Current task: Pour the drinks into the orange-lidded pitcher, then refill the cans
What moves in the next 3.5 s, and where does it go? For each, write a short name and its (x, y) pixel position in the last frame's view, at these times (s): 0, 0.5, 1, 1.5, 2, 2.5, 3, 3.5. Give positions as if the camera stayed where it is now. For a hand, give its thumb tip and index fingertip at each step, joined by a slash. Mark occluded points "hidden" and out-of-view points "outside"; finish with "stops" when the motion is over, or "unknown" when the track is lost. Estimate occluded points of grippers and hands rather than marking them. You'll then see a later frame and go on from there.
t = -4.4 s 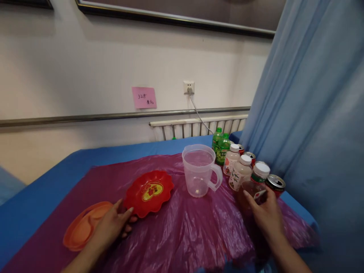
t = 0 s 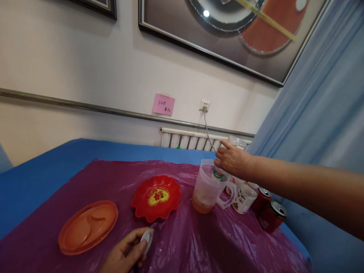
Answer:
clear tea bottle with green neck band: (229, 159) (221, 157) (226, 154) (231, 160) (229, 186) (204, 216) (188, 229) (184, 244)
white tea bottle cap: hidden hidden (150, 245) (153, 232) (180, 179) (188, 198) (186, 201) (184, 205)
right hand: (222, 164)/(219, 165) (216, 163)/(214, 164) (221, 160)/(216, 159) (236, 167)/(233, 157) (227, 189)/(227, 171) (200, 228)/(205, 201) (189, 252)/(187, 212) (184, 267)/(181, 219)

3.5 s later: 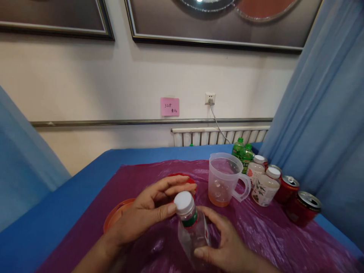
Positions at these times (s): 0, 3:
clear tea bottle with green neck band: (194, 235) (116, 163)
white tea bottle cap: (184, 202) (110, 146)
bottle with leaf-patterned label: (266, 189) (282, 198)
white cap of leaf-patterned bottle: (274, 173) (305, 184)
left hand: (180, 207)/(186, 180) (169, 191)/(169, 175)
right hand: (197, 255)/(191, 212) (270, 201)/(283, 193)

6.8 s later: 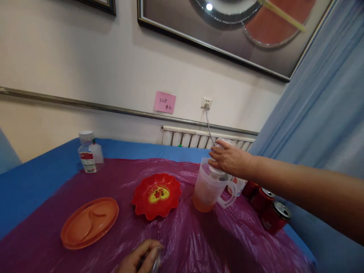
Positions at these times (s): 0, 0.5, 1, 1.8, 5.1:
bottle with leaf-patterned label: (220, 159) (219, 162) (227, 160) (204, 215) (98, 164)
white cap of leaf-patterned bottle: hidden hidden hidden (207, 201) (89, 146)
right hand: (216, 164)/(215, 164) (215, 165)/(215, 165) (232, 165)/(225, 155) (206, 231)/(213, 201) (244, 194)/(252, 188)

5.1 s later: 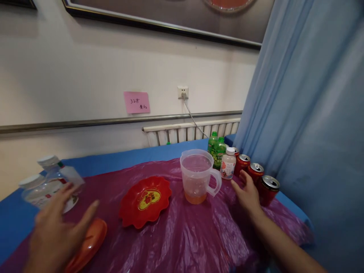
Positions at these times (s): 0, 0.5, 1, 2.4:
bottle with pink fruit label: (228, 165) (228, 163) (239, 183) (221, 225)
white cap of pink fruit bottle: (230, 151) (230, 151) (248, 165) (215, 209)
right hand: (232, 179)/(240, 171) (221, 167)/(231, 163) (233, 189)/(242, 177) (215, 240)/(216, 206)

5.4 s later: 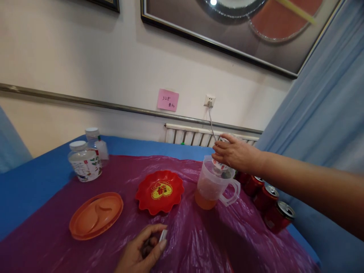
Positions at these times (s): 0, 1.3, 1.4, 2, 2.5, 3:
bottle with pink fruit label: (221, 155) (240, 175) (224, 196) (207, 214) (205, 223) (199, 231)
white cap of pink fruit bottle: (163, 237) (193, 182) (197, 177) (197, 205) (202, 208) (192, 212)
left hand: (167, 238)/(168, 231) (201, 191)/(194, 174) (204, 189)/(197, 169) (201, 214)/(204, 196) (208, 224)/(207, 191) (199, 224)/(194, 191)
right hand: (221, 158)/(218, 162) (235, 185)/(239, 167) (221, 210)/(226, 182) (206, 227)/(215, 201) (200, 243)/(208, 206) (194, 256)/(199, 212)

